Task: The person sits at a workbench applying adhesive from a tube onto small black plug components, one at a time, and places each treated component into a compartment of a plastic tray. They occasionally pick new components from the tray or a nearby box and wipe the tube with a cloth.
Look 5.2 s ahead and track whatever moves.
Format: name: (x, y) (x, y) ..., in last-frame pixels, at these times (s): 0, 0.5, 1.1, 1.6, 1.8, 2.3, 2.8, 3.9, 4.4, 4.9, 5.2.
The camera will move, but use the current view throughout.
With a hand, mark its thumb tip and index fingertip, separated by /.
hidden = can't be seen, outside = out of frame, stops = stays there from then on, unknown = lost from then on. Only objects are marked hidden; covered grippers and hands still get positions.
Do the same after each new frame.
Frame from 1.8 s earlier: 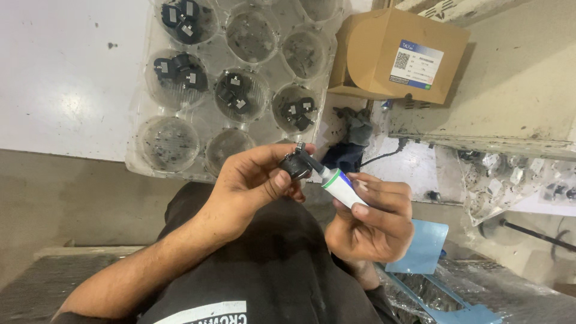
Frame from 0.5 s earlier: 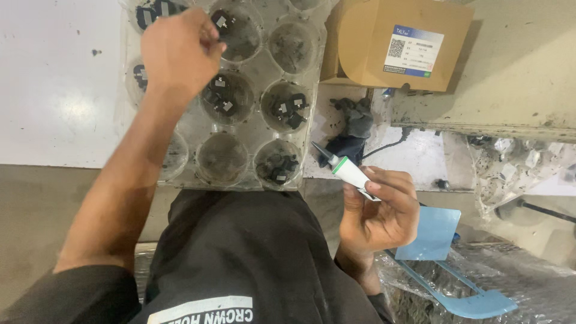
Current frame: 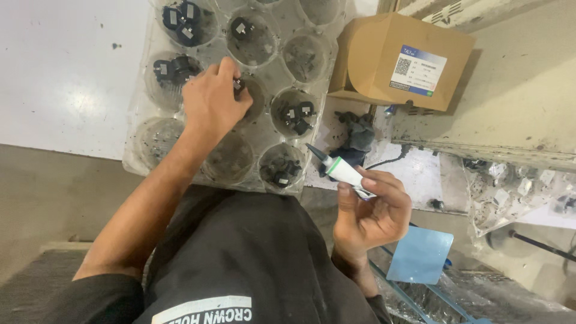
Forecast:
white adhesive tube with black nozzle: (345, 173) (338, 191) (330, 201) (331, 201) (331, 202) (345, 195) (342, 196) (361, 197) (357, 198) (360, 192) (348, 194)
small black plug component: (236, 86) (272, 150) (274, 157) (270, 155) (271, 154) (289, 163) (294, 169) (249, 92) (254, 95) stops
small black plug component: (223, 96) (223, 96) (223, 96) (223, 96) (223, 96) (223, 96) (223, 96) hidden hidden (221, 93) (271, 138)
left hand: (247, 92)/(233, 77) (280, 167)/(278, 121) (275, 175)/(288, 133) (279, 173)/(288, 132) (277, 174)/(287, 133) (291, 180)/(299, 143) (289, 184)/(303, 155) (252, 100)/(240, 82) (235, 102)/(228, 80) (237, 103)/(230, 78) (269, 152)/(273, 118)
right hand: (344, 182)/(372, 184) (333, 200)/(366, 202) (326, 203)/(353, 218) (326, 203)/(352, 218) (328, 203)/(352, 218) (343, 201)/(372, 212) (336, 202)/(366, 213) (359, 207)/(389, 213) (354, 204)/(380, 212) (360, 202)/(389, 207) (344, 205)/(379, 209)

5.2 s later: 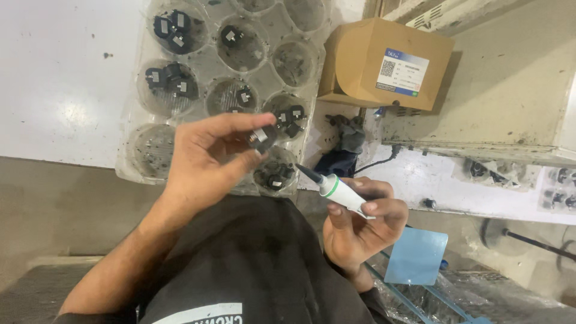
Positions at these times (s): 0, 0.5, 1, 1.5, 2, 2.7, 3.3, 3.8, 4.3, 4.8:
white adhesive tube with black nozzle: (339, 193) (339, 203) (334, 201) (336, 201) (350, 194) (340, 194) (374, 182) (366, 187) (366, 186) (340, 200)
small black plug component: (262, 139) (281, 159) (283, 164) (285, 161) (292, 166) (295, 169) (213, 92) (222, 100) stops
small black plug component: (234, 112) (234, 112) (234, 112) (234, 112) (234, 112) (234, 112) (234, 112) (234, 112) (233, 120) (263, 156)
left hand: (261, 153)/(264, 120) (283, 174)/(285, 136) (284, 181)/(291, 141) (287, 181)/(294, 139) (291, 182)/(299, 145) (289, 183)/(305, 156) (217, 101)/(218, 79) (225, 114)/(219, 100) (242, 128)/(238, 113) (273, 171)/(264, 131)
right hand: (335, 203)/(370, 206) (331, 210)/(365, 220) (327, 200)/(356, 218) (330, 201)/(357, 216) (342, 201)/(373, 213) (334, 198)/(363, 210) (372, 189)/(402, 200) (364, 193)/(394, 201) (365, 193)/(391, 198) (337, 211)/(371, 209)

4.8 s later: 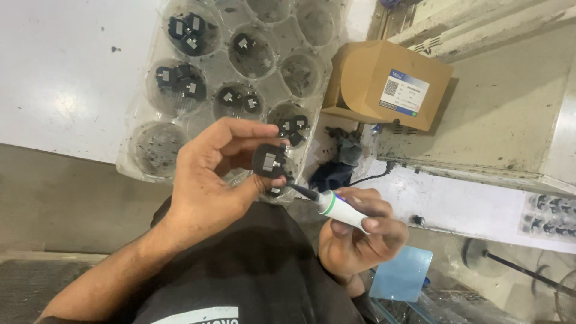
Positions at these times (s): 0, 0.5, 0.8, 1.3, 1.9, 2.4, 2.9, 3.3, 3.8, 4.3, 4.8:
white adhesive tube with black nozzle: (339, 209) (329, 211) (329, 216) (330, 219) (337, 219) (335, 214) (339, 210) (331, 211) (354, 205) (361, 207) (350, 214)
small black plug component: (269, 161) (276, 168) (279, 173) (279, 176) (297, 194) (291, 186) (235, 115) (236, 120) stops
small black plug component: (285, 181) (285, 181) (285, 181) (285, 181) (285, 181) (285, 181) (285, 181) (285, 181) (285, 181) (289, 175) (307, 170)
left hand: (277, 176)/(273, 136) (279, 184)/(286, 146) (279, 188)/(289, 151) (280, 192)/(288, 153) (291, 206)/(304, 174) (285, 197)/(301, 173) (239, 127)/(231, 107) (245, 127)/(226, 117) (280, 178)/(273, 162) (287, 186)/(289, 159) (298, 185)/(305, 150)
right hand: (336, 219)/(369, 219) (323, 216)/(352, 228) (320, 216)/(348, 230) (323, 221)/(349, 236) (333, 225)/(363, 238) (328, 220)/(354, 231) (338, 219)/(368, 224) (331, 219)/(359, 221) (353, 211)/(378, 217) (364, 214)/(386, 219) (344, 222)/(376, 230)

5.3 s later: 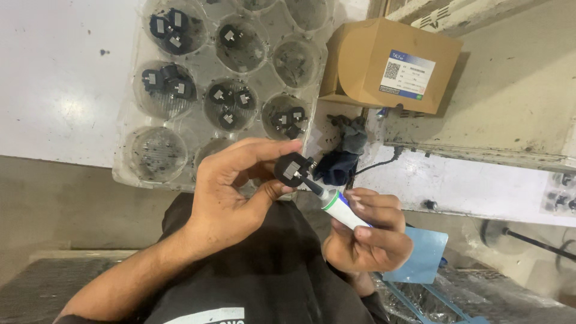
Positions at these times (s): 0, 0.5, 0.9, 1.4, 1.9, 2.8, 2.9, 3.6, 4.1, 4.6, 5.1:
white adhesive tube with black nozzle: (341, 210) (342, 208) (344, 208) (352, 201) (347, 201) (370, 194) (370, 195) (373, 198) (393, 192) (383, 221) (378, 225)
small black plug component: (292, 169) (291, 167) (290, 166) (299, 175) (300, 177) (272, 161) (275, 164) stops
small black plug component: (275, 188) (275, 188) (275, 188) (275, 188) (275, 188) (275, 188) (275, 188) (282, 189) (287, 191) (333, 193) (334, 194)
left hand: (276, 186)/(295, 147) (283, 186)/(297, 145) (290, 185)/(295, 145) (294, 188)/(304, 155) (290, 188)/(304, 163) (265, 172)/(272, 151) (265, 173)/(274, 156) (287, 189)/(263, 185) (282, 200)/(272, 191) (328, 203)/(325, 170) (325, 204)/(336, 175)
right hand: (337, 214)/(368, 226) (338, 214)/(366, 225) (337, 212)/(367, 225) (350, 209)/(383, 218) (340, 203)/(371, 216) (368, 201)/(397, 211) (367, 201)/(394, 212) (372, 203)/(397, 212) (396, 199)/(417, 202) (380, 228)/(410, 232) (370, 227)/(400, 241)

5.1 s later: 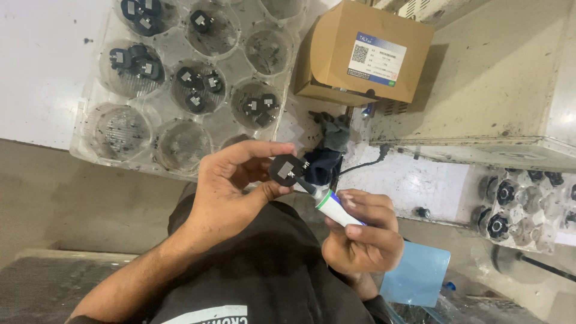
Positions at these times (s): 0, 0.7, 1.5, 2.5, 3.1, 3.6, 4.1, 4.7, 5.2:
white adhesive tube with black nozzle: (335, 208) (335, 213) (343, 198) (340, 196) (345, 191) (343, 197) (318, 211) (244, 203) (194, 210)
small black plug component: (286, 170) (284, 171) (291, 178) (282, 172) (228, 172) stops
small black plug component: (252, 105) (252, 105) (252, 105) (252, 105) (252, 105) (248, 109) (238, 104) (131, 125) (124, 143)
left hand: (280, 185)/(289, 151) (283, 191)/(289, 153) (287, 192)/(293, 160) (277, 186)/(281, 157) (235, 181)/(220, 165) (246, 123)/(247, 98) (242, 113)/(242, 97) (165, 147)/(142, 116) (140, 161)/(139, 121)
right hand: (328, 210)/(357, 224) (329, 210)/(354, 227) (338, 204)/(366, 215) (338, 199)/(366, 210) (343, 197)/(369, 203) (339, 204)/(362, 211) (313, 218)/(331, 228) (234, 214)/(265, 221) (184, 216)/(213, 238)

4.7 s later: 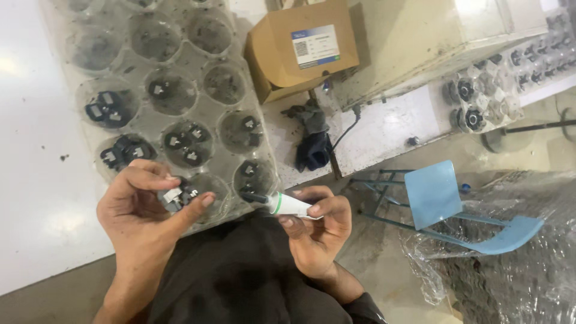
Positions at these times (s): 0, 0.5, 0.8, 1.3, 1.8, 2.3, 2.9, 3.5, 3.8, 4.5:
white adhesive tube with black nozzle: (290, 206) (262, 230) (245, 233) (240, 230) (243, 223) (250, 219) (247, 209) (360, 175) (380, 163) (380, 153)
small black plug component: (178, 196) (163, 216) (153, 219) (150, 216) (160, 205) (183, 213) (183, 204) (231, 134) (231, 129) hidden
left hand: (206, 199)/(179, 185) (199, 219)/(184, 189) (187, 226)/(178, 188) (186, 224)/(176, 185) (197, 216)/(183, 178) (204, 226)/(214, 190) (199, 215)/(213, 186) (237, 143)/(229, 129) (231, 144)/(222, 128) (253, 146)/(258, 131)
right hand: (287, 219)/(313, 210) (257, 238)/(290, 240) (242, 236)/(269, 242) (236, 235)/(262, 240) (242, 225)/(268, 231) (247, 221)/(276, 227) (245, 212)/(273, 217) (361, 180)/(386, 190) (380, 167)/(405, 174) (381, 156)/(404, 158)

